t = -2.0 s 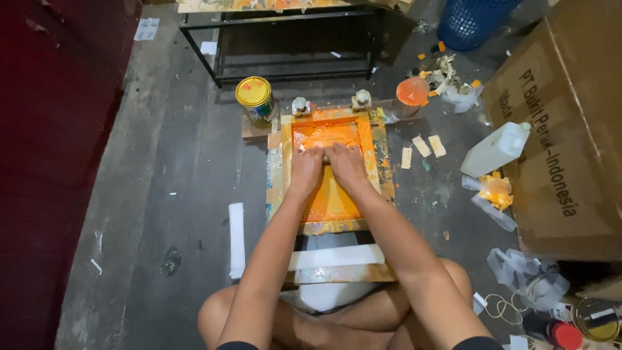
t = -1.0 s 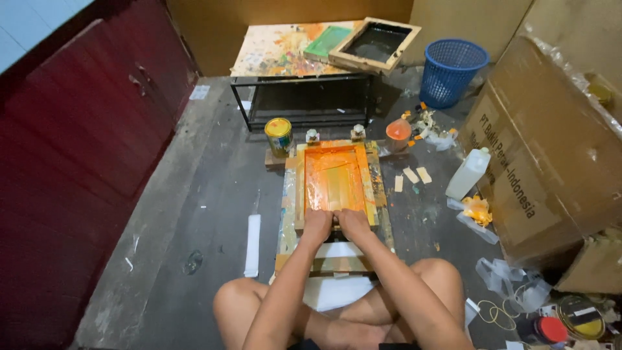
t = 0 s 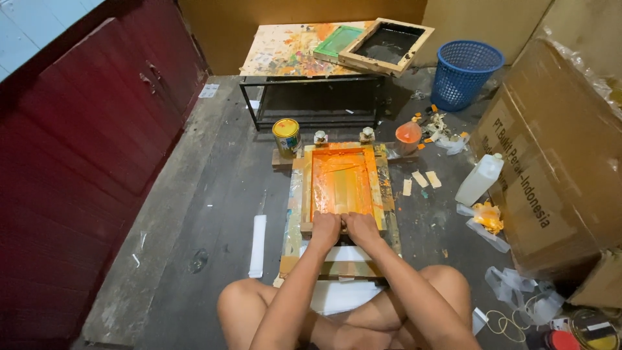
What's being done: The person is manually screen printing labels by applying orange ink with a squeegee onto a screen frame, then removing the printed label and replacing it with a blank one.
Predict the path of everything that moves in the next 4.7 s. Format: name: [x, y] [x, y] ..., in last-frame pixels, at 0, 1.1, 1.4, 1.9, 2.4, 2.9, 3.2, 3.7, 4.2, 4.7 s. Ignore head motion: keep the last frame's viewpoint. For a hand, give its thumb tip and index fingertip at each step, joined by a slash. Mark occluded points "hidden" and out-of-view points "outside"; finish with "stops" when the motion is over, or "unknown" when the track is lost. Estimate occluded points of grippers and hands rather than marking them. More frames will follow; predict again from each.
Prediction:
small wooden squeegee: [344, 222] [342, 221] [342, 216] [340, 195] [339, 158] [340, 168] [343, 190] [345, 221] stops
left hand: [333, 223]/[335, 223] [334, 225]/[338, 224] [335, 222]/[337, 220] [333, 196]/[333, 199] [333, 156]/[337, 156] [334, 164]/[337, 168] [336, 190]/[339, 191] [336, 220]/[338, 224] stops
right hand: [349, 222]/[343, 221] [350, 223]/[345, 219] [352, 218]/[348, 217] [347, 198]/[346, 198] [340, 159]/[337, 156] [341, 167]/[339, 167] [351, 191]/[341, 189] [354, 222]/[344, 218] [353, 225]/[347, 225] [353, 224]/[347, 226]

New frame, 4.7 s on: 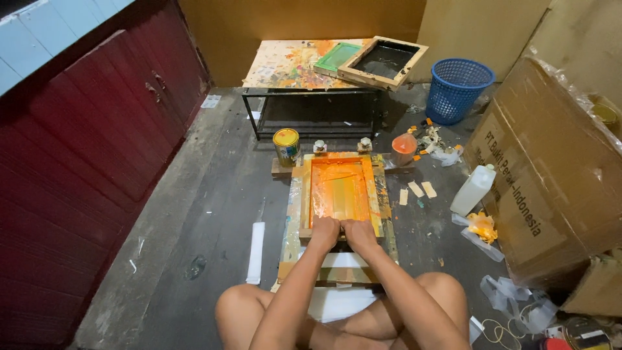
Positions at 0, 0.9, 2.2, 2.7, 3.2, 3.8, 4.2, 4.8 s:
small wooden squeegee: [341, 227] [341, 229] [335, 169] [336, 169] [337, 202] [337, 220] stops
left hand: [334, 226]/[332, 229] [331, 230]/[332, 231] [331, 168]/[334, 168] [329, 166]/[333, 168] [330, 205]/[333, 205] [330, 226]/[330, 223] [329, 222]/[329, 222] [331, 221]/[331, 222]
right hand: [349, 227]/[343, 230] [348, 229]/[344, 232] [341, 173]/[333, 168] [341, 169]/[333, 167] [344, 203]/[338, 204] [347, 227]/[339, 221] [348, 224]/[340, 222] [347, 221]/[339, 222]

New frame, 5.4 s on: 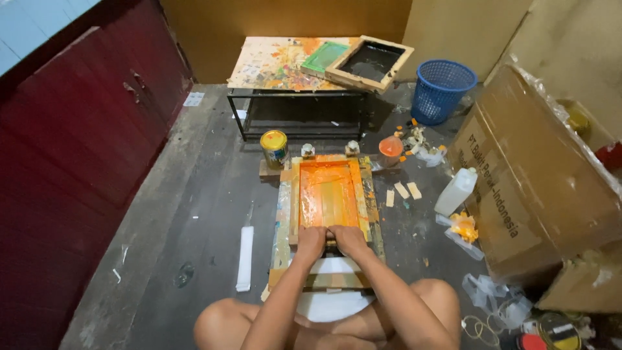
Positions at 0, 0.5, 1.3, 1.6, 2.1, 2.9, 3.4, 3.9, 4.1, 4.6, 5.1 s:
small wooden squeegee: [329, 234] [327, 225] [326, 218] [323, 201] [324, 167] [327, 213] [332, 231] stops
left hand: [321, 236]/[325, 235] [321, 227]/[322, 229] [319, 225]/[319, 225] [318, 204]/[319, 207] [318, 168]/[322, 166] [320, 214]/[322, 217] [321, 233]/[325, 233] stops
right hand: [337, 234]/[329, 235] [331, 225]/[332, 226] [335, 216]/[330, 222] [338, 205]/[329, 203] [331, 169]/[323, 163] [333, 215]/[326, 209] [341, 230]/[331, 231] [341, 237]/[336, 237] stops

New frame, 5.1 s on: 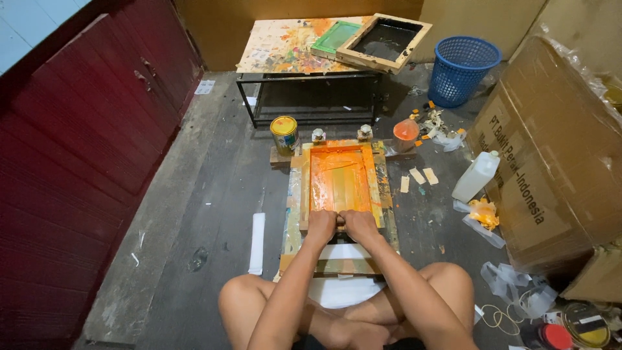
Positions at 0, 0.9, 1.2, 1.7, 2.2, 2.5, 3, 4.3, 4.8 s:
small wooden squeegee: [340, 220] [339, 217] [337, 213] [335, 171] [334, 154] [335, 163] [338, 203] [337, 219] [337, 217]
left hand: [330, 219]/[334, 221] [327, 220]/[333, 218] [327, 218]/[329, 217] [326, 177]/[334, 170] [328, 155]/[332, 153] [329, 165]/[332, 165] [330, 203]/[334, 205] [329, 220]/[332, 223] [328, 218]/[331, 221]
right hand: [348, 221]/[345, 223] [349, 220]/[341, 214] [346, 216]/[342, 214] [348, 178]/[335, 169] [341, 154]/[332, 151] [342, 161]/[332, 160] [348, 206]/[336, 197] [344, 219]/[339, 218] [344, 216]/[339, 218]

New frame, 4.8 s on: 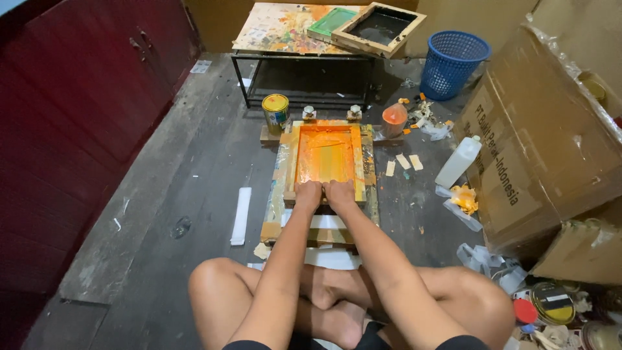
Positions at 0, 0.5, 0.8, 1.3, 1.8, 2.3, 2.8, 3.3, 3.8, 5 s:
small wooden squeegee: [324, 189] [323, 189] [322, 190] [320, 187] [325, 191] [324, 180] [325, 125] [326, 129] [327, 173] [329, 191]
left hand: [315, 189]/[318, 193] [314, 191]/[319, 194] [314, 190]/[320, 194] [314, 189]/[318, 190] [320, 193]/[321, 193] [318, 188]/[315, 185] [321, 125]/[324, 123] [320, 127]/[324, 129] [321, 172]/[324, 173] [321, 192]/[326, 197]
right hand: [330, 187]/[325, 190] [330, 189]/[326, 190] [330, 188]/[325, 189] [327, 185]/[324, 186] [331, 193]/[328, 192] [329, 182]/[329, 179] [331, 128]/[324, 124] [331, 129]/[324, 127] [335, 174]/[327, 172] [339, 190]/[332, 191]

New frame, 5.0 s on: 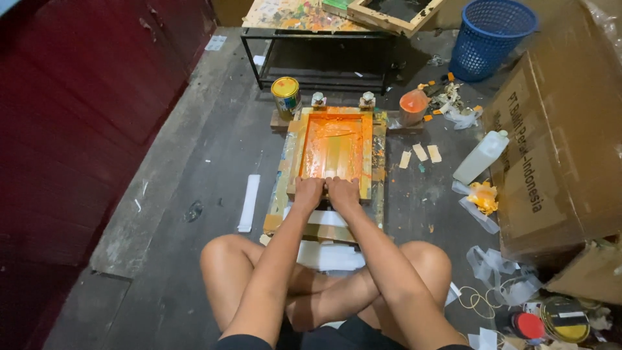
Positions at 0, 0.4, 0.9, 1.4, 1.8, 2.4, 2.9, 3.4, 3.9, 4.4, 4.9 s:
small wooden squeegee: [326, 186] [324, 186] [324, 186] [324, 188] [323, 185] [324, 178] [326, 141] [328, 128] [326, 153] [323, 191] [325, 192]
left hand: [318, 186]/[323, 191] [317, 189]/[325, 190] [324, 189]/[324, 193] [319, 190]/[321, 193] [316, 188]/[319, 188] [321, 186]/[321, 182] [322, 146]/[324, 144] [325, 128]/[327, 130] [320, 153]/[323, 155] [315, 190]/[320, 191] [315, 190]/[316, 193]
right hand: [335, 186]/[329, 186] [332, 187]/[329, 185] [329, 184]/[328, 183] [328, 188]/[327, 187] [329, 187]/[327, 188] [331, 178]/[330, 180] [334, 143]/[326, 144] [335, 129]/[327, 127] [334, 154]/[327, 154] [330, 192]/[321, 188] [332, 193]/[324, 190]

